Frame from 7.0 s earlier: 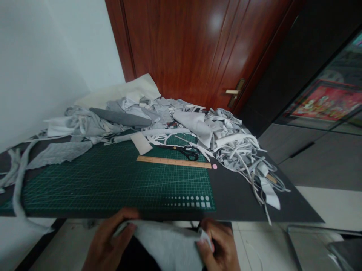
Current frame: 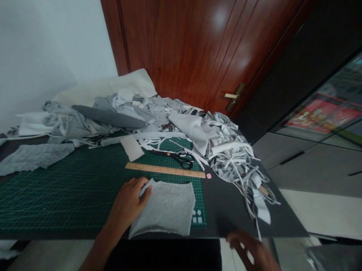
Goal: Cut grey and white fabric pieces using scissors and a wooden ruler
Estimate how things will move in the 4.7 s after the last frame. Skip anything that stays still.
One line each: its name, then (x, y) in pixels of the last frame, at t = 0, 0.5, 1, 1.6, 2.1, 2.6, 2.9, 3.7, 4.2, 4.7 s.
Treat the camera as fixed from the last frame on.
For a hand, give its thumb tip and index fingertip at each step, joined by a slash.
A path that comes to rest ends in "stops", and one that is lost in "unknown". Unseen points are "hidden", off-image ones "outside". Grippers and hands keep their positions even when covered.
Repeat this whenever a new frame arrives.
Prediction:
grey rectangular fabric piece: (165, 208) (156, 207) (175, 192) (182, 207) (185, 231) (178, 237) (178, 237) (178, 237) (156, 211) (162, 192)
wooden ruler: (166, 170) (166, 170) (166, 170) (166, 170) (167, 170) (170, 171) (173, 168) (149, 186) (155, 189) (167, 172)
left hand: (150, 186)/(149, 188) (143, 181)/(138, 185) (140, 183)/(137, 188) (163, 196)/(171, 186) (162, 197)/(167, 185) (160, 200)/(165, 186) (160, 200)/(165, 187) (150, 209)/(155, 218) (128, 196)/(131, 195) (148, 175)/(149, 174)
right hand: (225, 232)/(220, 228) (159, 198)/(152, 203) (170, 184)/(166, 190) (173, 174)/(168, 178) (173, 174)/(170, 170) (175, 174)/(174, 171) (175, 171)/(170, 165) (158, 195)/(152, 184) (160, 194)/(153, 185) (171, 180)/(165, 167)

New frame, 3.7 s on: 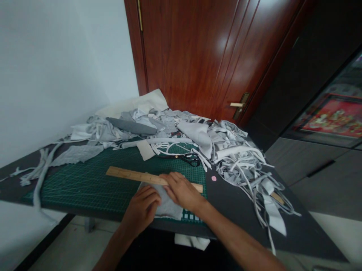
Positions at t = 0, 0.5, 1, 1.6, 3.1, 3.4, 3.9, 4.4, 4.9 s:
grey rectangular fabric piece: (163, 202) (159, 195) (167, 184) (163, 177) (172, 185) stops
wooden ruler: (156, 179) (161, 184) (173, 170) (175, 168) (169, 175) stops
left hand: (155, 197)/(159, 207) (139, 187)/(142, 188) (157, 173)/(157, 172) (159, 163)/(155, 155) (156, 172)/(153, 164) (157, 171)/(155, 161) (152, 168)/(150, 160) (158, 171)/(157, 166) (154, 171)/(152, 171)
right hand: (163, 188)/(159, 178) (165, 189)/(160, 180) (177, 179)/(172, 166) (182, 177)/(175, 163) (176, 183)/(170, 173) (176, 183)/(170, 173) (175, 182)/(170, 174) (176, 180)/(171, 173) (177, 180)/(171, 172)

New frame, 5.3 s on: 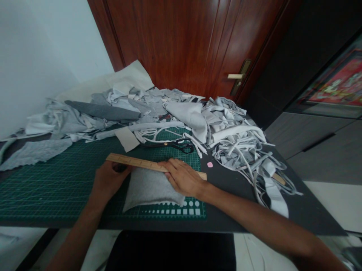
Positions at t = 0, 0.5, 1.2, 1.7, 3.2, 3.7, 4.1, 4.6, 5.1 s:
wooden ruler: (157, 166) (158, 169) (159, 173) (160, 174) (165, 173) (165, 173) (165, 171) (153, 172) (152, 172)
left hand: (132, 165)/(125, 165) (120, 165)/(121, 158) (140, 169)/(143, 166) (146, 172)/(148, 170) (133, 169)/(132, 173) (136, 165)/(136, 163) (140, 170)/(139, 161) (146, 178)/(153, 172) (143, 176)/(149, 170)
right hand: (165, 174)/(157, 166) (167, 174)/(159, 169) (167, 176)/(160, 170) (166, 181)/(161, 174) (176, 178)/(168, 173) (172, 177)/(164, 169) (169, 174)/(167, 170) (185, 156)/(180, 155) (184, 157)/(178, 153)

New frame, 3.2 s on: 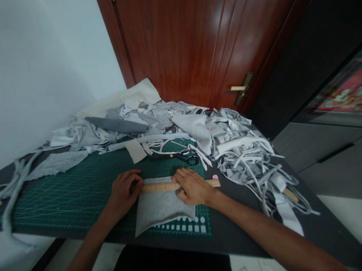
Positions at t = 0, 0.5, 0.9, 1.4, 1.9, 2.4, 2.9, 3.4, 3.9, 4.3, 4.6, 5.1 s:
wooden ruler: (171, 186) (174, 187) (172, 183) (155, 183) (153, 184) (156, 183) (162, 182) stops
small white fabric piece: (136, 151) (136, 151) (136, 151) (136, 151) (136, 151) (136, 151) (136, 151) (137, 147) (139, 144) (155, 154) (165, 171) (166, 175)
left hand: (141, 180)/(140, 184) (144, 177)/(144, 175) (147, 182)/(147, 173) (153, 190)/(159, 184) (150, 188)/(156, 182) (148, 186)/(153, 179) (141, 178)/(143, 170) (139, 150)/(132, 153) (137, 148)/(139, 141) (157, 152)/(157, 157) (168, 168)/(166, 174) (166, 171)/(170, 169)
right hand: (182, 191)/(174, 185) (178, 189)/(171, 180) (175, 187)/(174, 182) (190, 168)/(186, 167) (190, 169)/(184, 165) (191, 169)/(185, 164) (193, 167)/(186, 159) (194, 168)/(185, 161) (193, 170)/(183, 162) (192, 168)/(184, 162) (187, 168)/(182, 162) (190, 160)/(183, 155)

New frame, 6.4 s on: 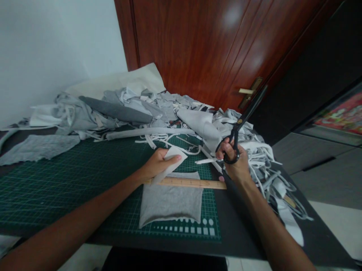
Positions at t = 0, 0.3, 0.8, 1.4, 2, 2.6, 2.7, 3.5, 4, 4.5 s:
black scissors: (238, 128) (226, 132) (235, 139) (227, 142) (208, 149) (197, 163) stops
small white fabric piece: (171, 161) (168, 161) (169, 163) (180, 177) (166, 163) (167, 165) (168, 165) (168, 169) stops
thin white fabric strip: (206, 161) (203, 162) (197, 163) (195, 165) (181, 165) (182, 168) stops
left hand: (182, 160)/(176, 164) (178, 156)/(173, 161) (180, 157)/(174, 163) (191, 173)/(188, 176) (177, 152)/(174, 160) (177, 158)/(176, 158) (176, 159)/(177, 158) (177, 160)/(178, 159) (176, 160)/(174, 167) (177, 160)/(171, 167)
right hand: (223, 144)/(225, 144) (215, 155)/(221, 153) (230, 155)/(229, 153) (216, 162)/(217, 157) (206, 169)/(213, 165) (200, 184)/(201, 172) (200, 185)/(201, 173) (200, 187)/(204, 177) (200, 189)/(208, 178) (200, 189)/(212, 179)

